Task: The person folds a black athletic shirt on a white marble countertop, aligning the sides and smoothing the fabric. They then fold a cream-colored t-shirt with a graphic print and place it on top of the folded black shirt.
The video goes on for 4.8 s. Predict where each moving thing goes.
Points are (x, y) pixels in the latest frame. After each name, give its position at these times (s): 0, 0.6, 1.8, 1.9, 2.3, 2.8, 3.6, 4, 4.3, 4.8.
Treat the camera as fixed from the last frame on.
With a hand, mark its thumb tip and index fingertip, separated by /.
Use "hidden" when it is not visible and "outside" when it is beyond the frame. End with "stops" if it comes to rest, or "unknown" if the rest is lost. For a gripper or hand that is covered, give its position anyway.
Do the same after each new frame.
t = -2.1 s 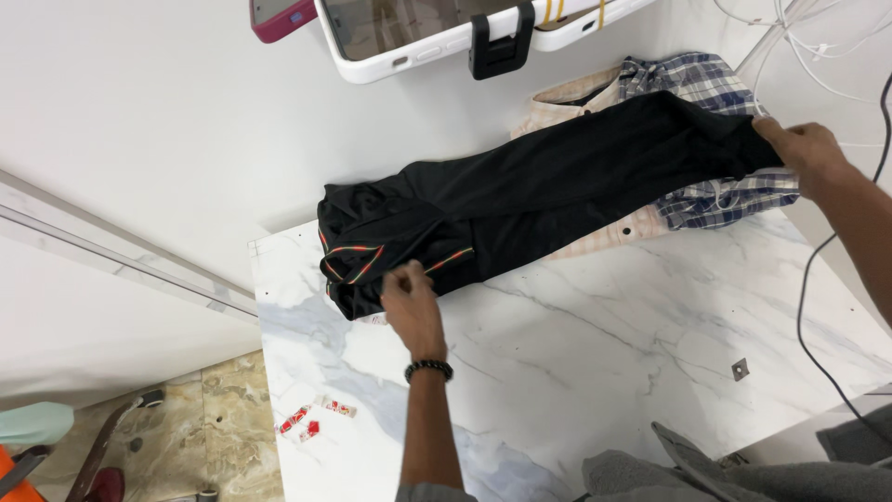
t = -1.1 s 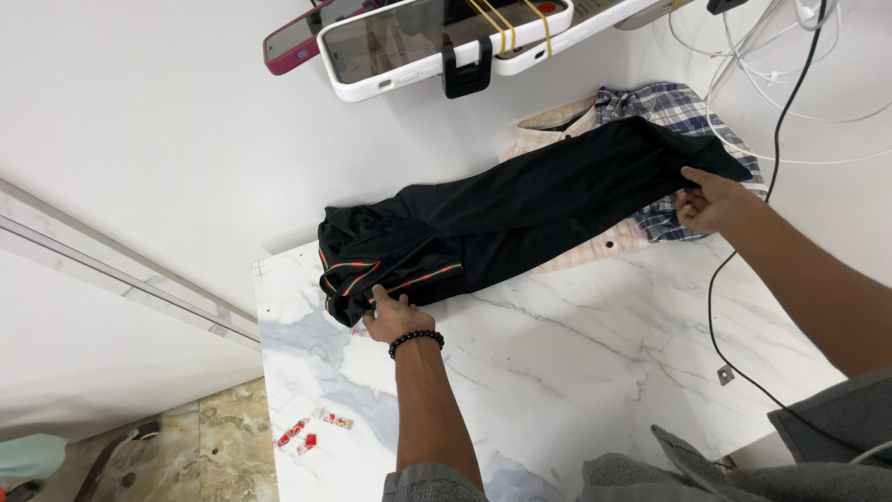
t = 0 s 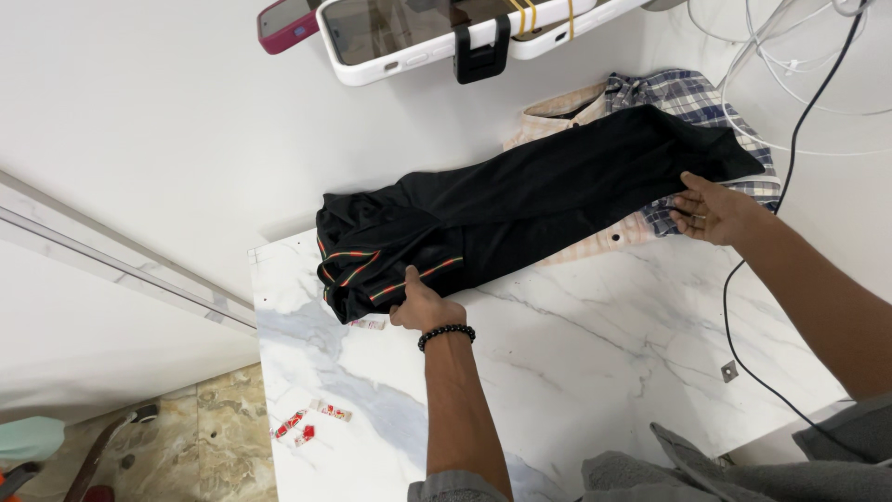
left hand: (412, 268)/(396, 308) (391, 277)/(384, 298) (456, 225)/(427, 209) (461, 223)/(429, 208) (450, 188)/(436, 179) (447, 191)/(422, 155) (430, 233)/(434, 209) (450, 169)/(453, 163) (480, 174)/(472, 170) (474, 161)/(469, 161)
right hand: (684, 176)/(684, 196) (681, 164)/(681, 172) (702, 174)/(728, 169) (698, 180)/(728, 176) (746, 95)/(736, 95) (741, 61)/(728, 63) (733, 135)/(724, 131) (710, 90)/(720, 85) (685, 88)/(688, 95) (691, 83)/(704, 71)

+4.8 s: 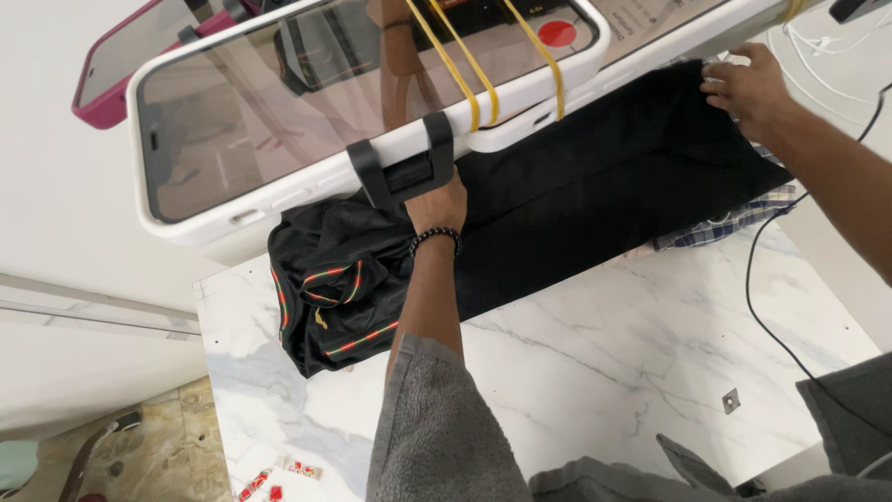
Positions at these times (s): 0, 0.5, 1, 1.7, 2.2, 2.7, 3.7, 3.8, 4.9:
black athletic shirt: (530, 218) (522, 218) (521, 220) (527, 226) (529, 252) (531, 263) (541, 261) stops
left hand: (450, 166)/(444, 165) (426, 242)/(393, 223) (336, 297)/(314, 326) (313, 348)/(305, 350) (347, 288)/(317, 278) (381, 305)/(360, 293) (416, 345)/(400, 315) (424, 357)/(408, 317) (423, 342)/(401, 311)
right hand: (710, 65)/(726, 48) (696, 138)/(713, 105) (716, 111)/(737, 135) (740, 129)/(754, 142) (652, 165)/(663, 148) (426, 305)/(426, 316) (415, 333)/(409, 310) (411, 339)/(403, 313) (408, 300)/(405, 289)

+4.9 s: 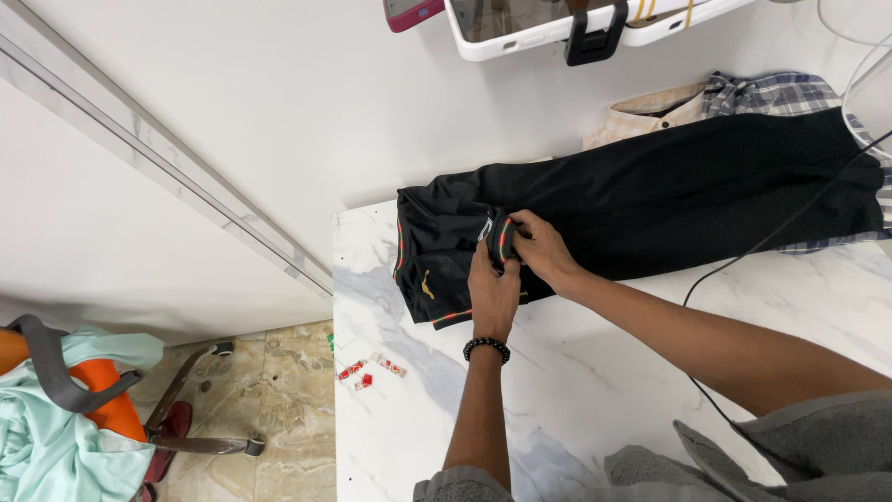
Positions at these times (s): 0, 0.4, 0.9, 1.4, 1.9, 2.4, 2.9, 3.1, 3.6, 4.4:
black athletic shirt: (627, 209) (629, 207) (627, 208) (624, 211) (620, 216) (613, 222) (623, 218) (611, 222) (612, 216) (618, 207)
left hand: (515, 262)/(498, 239) (474, 246)/(483, 249) (467, 259)/(462, 250) (480, 299)/(475, 262) (433, 234)/(423, 229) (416, 203)/(410, 198) (508, 211)/(507, 197) (578, 226)/(583, 221) (603, 220)/(588, 183) (622, 148)/(616, 139)
right hand: (506, 232)/(502, 227) (516, 226)/(529, 225) (524, 245)/(525, 231) (541, 281)/(521, 266) (542, 236)/(535, 243) (530, 250)/(519, 248) (641, 200)/(633, 197) (745, 179)/(744, 174) (815, 175)/(818, 173) (709, 154)/(703, 148)

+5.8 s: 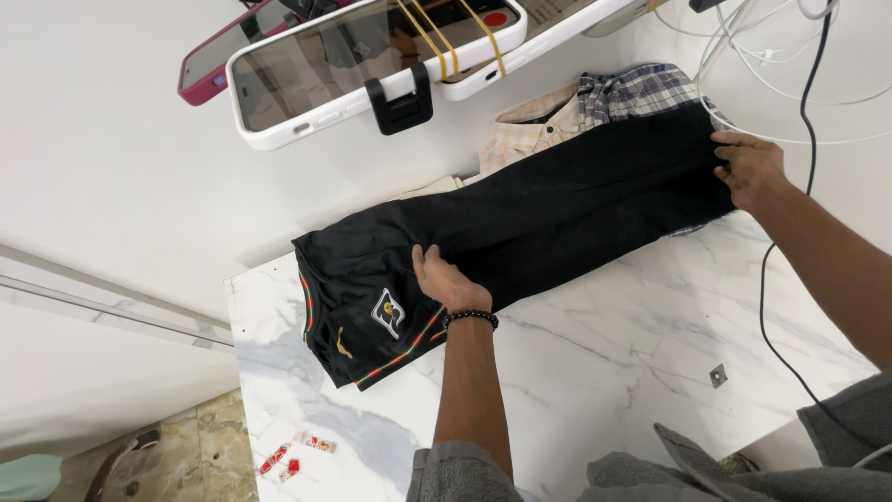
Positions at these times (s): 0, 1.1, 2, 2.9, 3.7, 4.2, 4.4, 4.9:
left hand: (435, 248)/(415, 245) (415, 300)/(395, 288) (408, 350)/(399, 317) (326, 325)/(330, 322) (352, 298)/(317, 314) (349, 330)/(308, 307) (417, 288)/(395, 262) (473, 295)/(442, 262)
right hand: (719, 150)/(714, 141) (618, 194)/(637, 174) (442, 301)/(441, 293) (463, 284)/(466, 289) (450, 309)/(466, 319) (480, 285)/(481, 289) (598, 202)/(598, 194) (646, 172)/(654, 142)

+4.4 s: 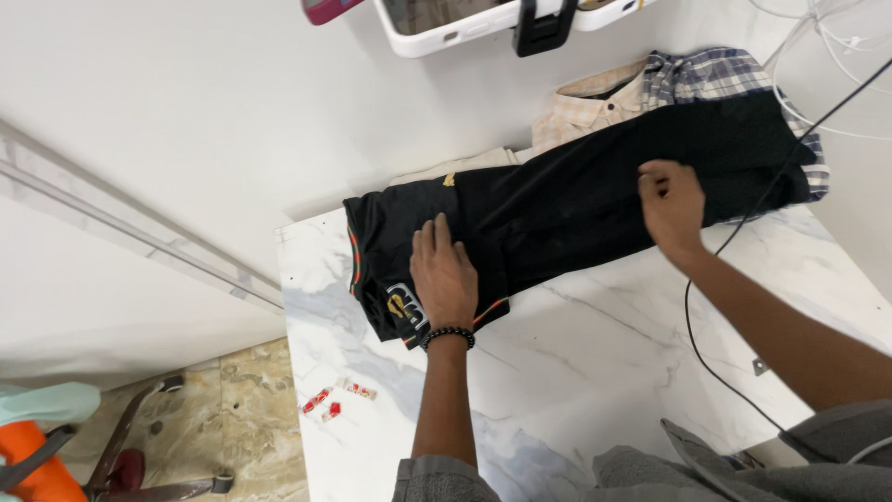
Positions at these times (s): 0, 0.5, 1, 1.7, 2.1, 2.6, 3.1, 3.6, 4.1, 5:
left hand: (457, 246)/(437, 219) (509, 260)/(479, 226) (507, 260)/(478, 224) (508, 261)/(479, 225) (502, 242)/(477, 217) (479, 257)/(450, 228) (452, 216)/(438, 206) (436, 221)/(401, 202) (478, 225)/(450, 203) (452, 343)/(433, 312)
right hand: (644, 175)/(644, 167) (689, 153)/(698, 125) (808, 171)/(812, 179) (820, 170)/(821, 171) (684, 173)/(682, 153) (651, 167)/(656, 136) (674, 133)/(685, 106) (665, 134)/(680, 101) (660, 163)/(670, 132) (544, 289)/(525, 263)

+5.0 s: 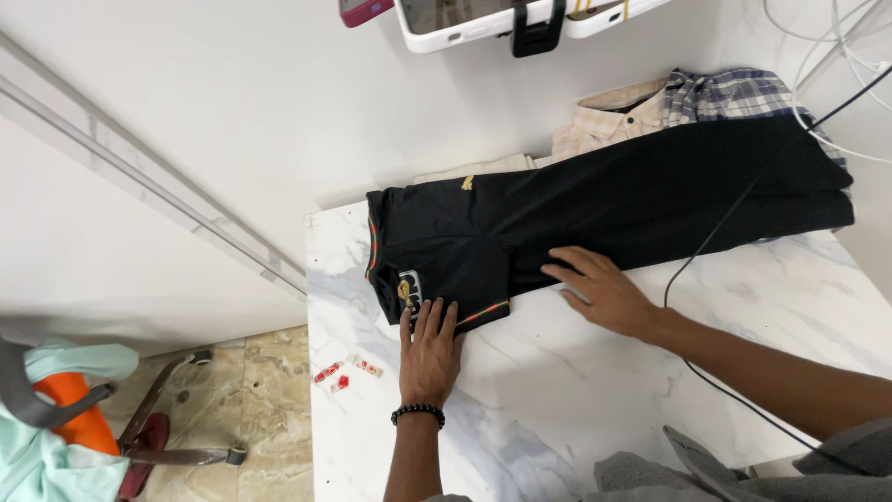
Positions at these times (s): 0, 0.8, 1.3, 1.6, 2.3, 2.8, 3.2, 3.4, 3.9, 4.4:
left hand: (468, 335)/(453, 304) (460, 337)/(443, 309) (410, 255)/(415, 278) (409, 242)/(417, 271) (458, 248)/(458, 237) (456, 260)/(439, 223) (435, 248)/(422, 235) (462, 243)/(456, 223) (472, 246)/(449, 217) (447, 244)/(424, 225)
right hand: (563, 294)/(548, 267) (505, 277)/(496, 266) (504, 242)/(520, 257) (504, 228)/(524, 246) (481, 263)/(471, 241) (487, 274)/(487, 229) (516, 246)/(528, 209) (499, 245)/(505, 205) (492, 254)/(499, 207) (544, 240)/(559, 204)

